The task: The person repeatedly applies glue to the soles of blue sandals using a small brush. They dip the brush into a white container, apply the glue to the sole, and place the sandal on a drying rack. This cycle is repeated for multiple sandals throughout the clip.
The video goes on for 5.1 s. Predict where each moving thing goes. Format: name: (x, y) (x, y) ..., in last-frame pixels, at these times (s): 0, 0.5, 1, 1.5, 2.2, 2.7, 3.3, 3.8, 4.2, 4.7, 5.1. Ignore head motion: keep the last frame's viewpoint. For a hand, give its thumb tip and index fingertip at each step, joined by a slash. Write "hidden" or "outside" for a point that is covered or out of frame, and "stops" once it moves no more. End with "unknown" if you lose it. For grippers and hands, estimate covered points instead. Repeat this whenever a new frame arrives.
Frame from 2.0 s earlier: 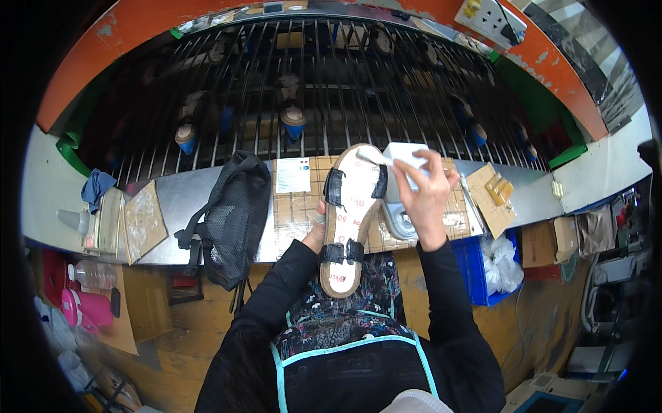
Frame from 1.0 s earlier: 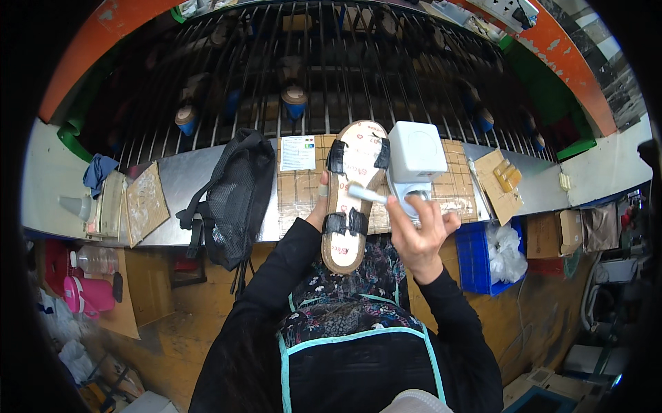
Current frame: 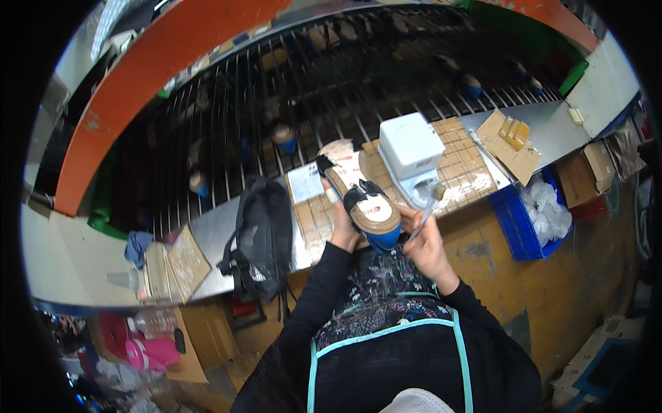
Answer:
small white glue brush: (426, 214) (474, 132) (452, 96) (417, 95) (467, 68) (524, 107) (455, 193) (439, 189) (447, 195) (433, 177) (399, 205)
black-strapped sandal on blue last: (360, 194) (404, 102) (404, 80) (364, 104) stops
black-strapped sandal on blue last: (467, 84) (467, 84) (467, 84) (467, 84) (457, 82) (447, 109) (333, 216) (237, 221) (251, 221) (361, 211) (347, 214)
left hand: (323, 186)/(360, 178) (318, 135)/(352, 119) (316, 137)/(346, 125) (316, 139)/(346, 127) (319, 138)/(349, 127) (363, 149)/(389, 139) (323, 258)/(323, 180) (259, 247)/(225, 207) (275, 218)/(217, 214) (360, 205)/(351, 192) (355, 213)/(351, 208)
right hand: (398, 242)/(414, 222) (462, 132)/(447, 124) (432, 88)/(446, 93) (404, 116)/(416, 104) (456, 87)/(472, 71) (500, 129)/(516, 130) (460, 195)/(462, 196) (443, 190)/(445, 188) (451, 193)/(453, 200) (442, 186)/(444, 176) (401, 208)/(398, 196)

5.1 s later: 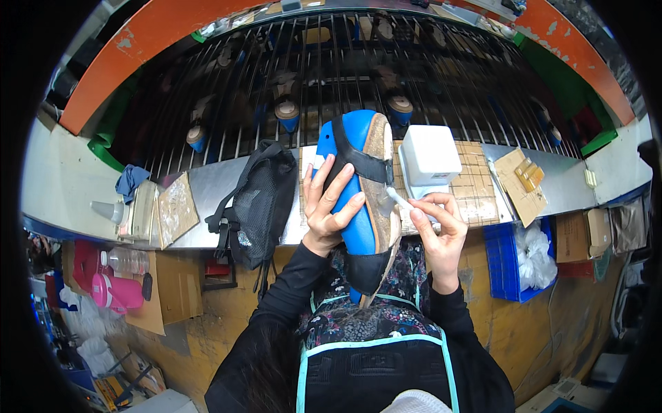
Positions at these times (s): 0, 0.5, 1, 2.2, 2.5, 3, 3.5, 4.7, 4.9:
small white glue brush: (411, 209) (418, 153) (415, 171) (413, 198) (413, 212) (400, 208) (402, 194) (394, 221) (393, 227)
black-strapped sandal on blue last: (362, 201) (359, 207) (361, 209) (359, 222) (353, 221) (348, 214) (349, 209) (341, 204) (342, 200)
left hand: (365, 203)/(365, 198) (361, 209)/(362, 208) (364, 209)/(366, 207) (363, 213)/(367, 208) (359, 210)/(355, 201) (353, 209)/(353, 206) (354, 208)/(358, 206) (344, 193)/(341, 187) (343, 190)/(338, 182)
right hand: (411, 212)/(412, 199) (420, 164)/(425, 150) (417, 181)/(422, 167) (423, 202)/(423, 189) (415, 215)/(414, 203) (405, 217)/(409, 203) (406, 204)/(412, 191) (401, 225)/(400, 214) (399, 232)/(399, 220)

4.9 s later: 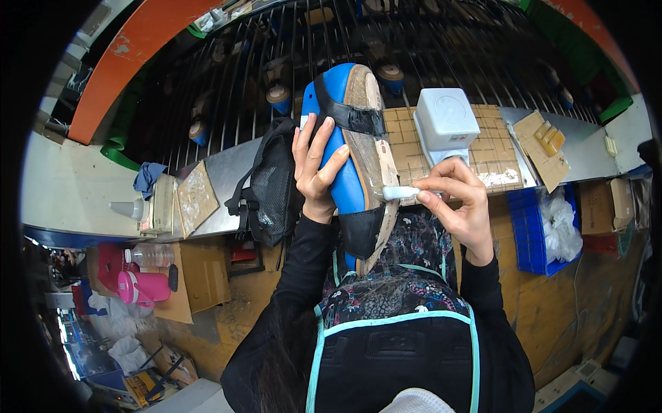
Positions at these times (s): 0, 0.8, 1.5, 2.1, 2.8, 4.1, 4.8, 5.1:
small white glue brush: (412, 192) (407, 166) (404, 202) (405, 159) (409, 186) (402, 173) (403, 154) (399, 138)
black-strapped sandal on blue last: (355, 165) (347, 155) (342, 149) (340, 147) (348, 142) (339, 149) (373, 146) (380, 142)
left hand: (357, 158)/(350, 148) (354, 146)/(321, 142) (354, 140)/(317, 124) (347, 139)/(322, 126) (350, 129)/(327, 107) (333, 140)/(319, 118) (365, 145)/(348, 118) (378, 174)/(365, 129)
right hand: (418, 197)/(418, 184) (414, 168)/(410, 154) (407, 207)/(406, 195) (410, 169)/(410, 154) (414, 191)/(413, 177) (405, 180)/(405, 167) (404, 162)/(400, 147) (401, 144)/(395, 128)

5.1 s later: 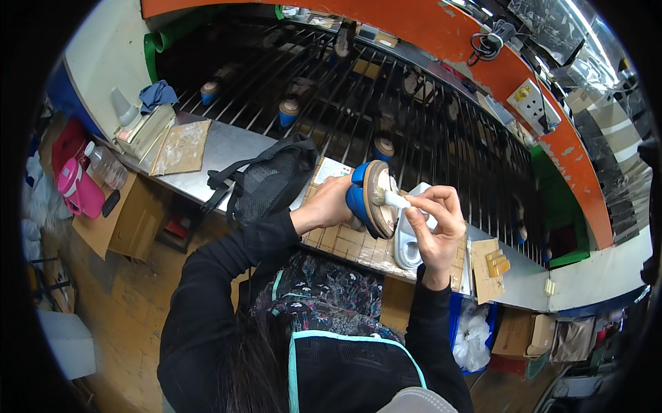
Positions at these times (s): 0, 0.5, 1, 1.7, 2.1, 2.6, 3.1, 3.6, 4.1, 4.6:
small white glue brush: (405, 203) (406, 210) (401, 234) (398, 225) (398, 217) (390, 236) (425, 260) (425, 265) (421, 239) (391, 217)
black-strapped sandal on blue last: (372, 199) (373, 221) (368, 250) (366, 255) (368, 254) (359, 258) (335, 222) (311, 201) (353, 233) (358, 231)
left hand: (356, 223)/(368, 183) (355, 273)/(374, 241) (351, 295)/(371, 273) (352, 300)/(369, 273) (351, 301)/(368, 274) (345, 305)/(375, 279) (291, 199)/(344, 193) (305, 164)/(358, 187) (343, 195)/(362, 214) (357, 220)/(359, 221)
right hand: (404, 209)/(408, 195) (403, 215)/(407, 201) (399, 238)/(402, 228) (398, 229)/(400, 220) (397, 222)/(399, 213) (390, 241)/(393, 231) (427, 264)/(431, 264) (427, 264)/(426, 269) (421, 248)/(424, 245) (394, 225)/(399, 217)

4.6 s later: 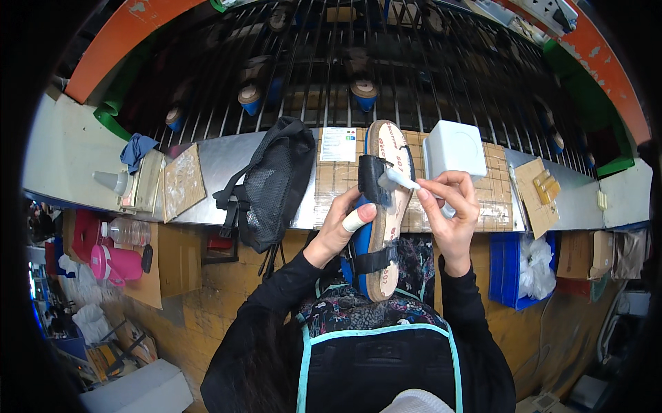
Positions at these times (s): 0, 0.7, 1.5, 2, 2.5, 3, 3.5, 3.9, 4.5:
small white glue brush: (413, 185) (410, 168) (403, 212) (401, 190) (401, 204) (403, 212) (406, 219) (414, 201) (406, 243)
black-strapped sandal on blue last: (380, 212) (375, 205) (367, 207) (366, 210) (363, 203) (363, 191) (364, 195) (364, 204) (349, 200)
left hand: (371, 206)/(381, 194) (366, 194)/(378, 185) (343, 170)/(375, 173) (351, 187)/(370, 189) (346, 175)/(367, 173) (348, 160)/(366, 161) (350, 160)/(371, 167) (345, 168)/(370, 165) (342, 178)/(350, 166)
right hand: (419, 193)/(421, 183) (420, 173)/(418, 162) (407, 214)/(409, 205) (405, 201)/(408, 189) (404, 212)/(407, 200) (407, 220)/(409, 208) (411, 226)/(413, 214) (416, 215)/(416, 205) (409, 247)/(410, 236)

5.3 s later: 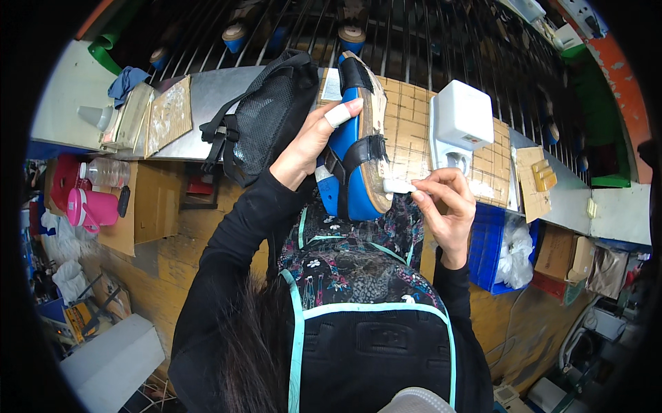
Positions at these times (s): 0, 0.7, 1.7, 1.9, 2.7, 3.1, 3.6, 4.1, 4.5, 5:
small white glue brush: (411, 188) (394, 185) (363, 187) (371, 197) (407, 130) (420, 131) (422, 166) (522, 151) (538, 134) (489, 93)
black-strapped sandal on blue last: (359, 139) (358, 176) (362, 226) (363, 225) (358, 137) (348, 131) (331, 103) (470, 87) (504, 98) (463, 75)
left hand: (356, 103)/(367, 108) (359, 130)/(381, 137) (358, 197)/(389, 221) (357, 195)/(388, 223) (314, 107)/(371, 123) (307, 101)/(364, 104) (300, 69)/(344, 74) (403, 58)/(422, 70) (382, 55)/(405, 64) (382, 55)/(406, 64)
right hand: (412, 193)/(415, 181) (398, 186)/(397, 171) (378, 192)/(371, 175) (385, 198)/(379, 184) (415, 146)/(422, 133) (422, 146)/(431, 134) (389, 190)/(402, 177) (515, 142)/(508, 126) (517, 113)/(524, 123) (465, 94)/(481, 95)

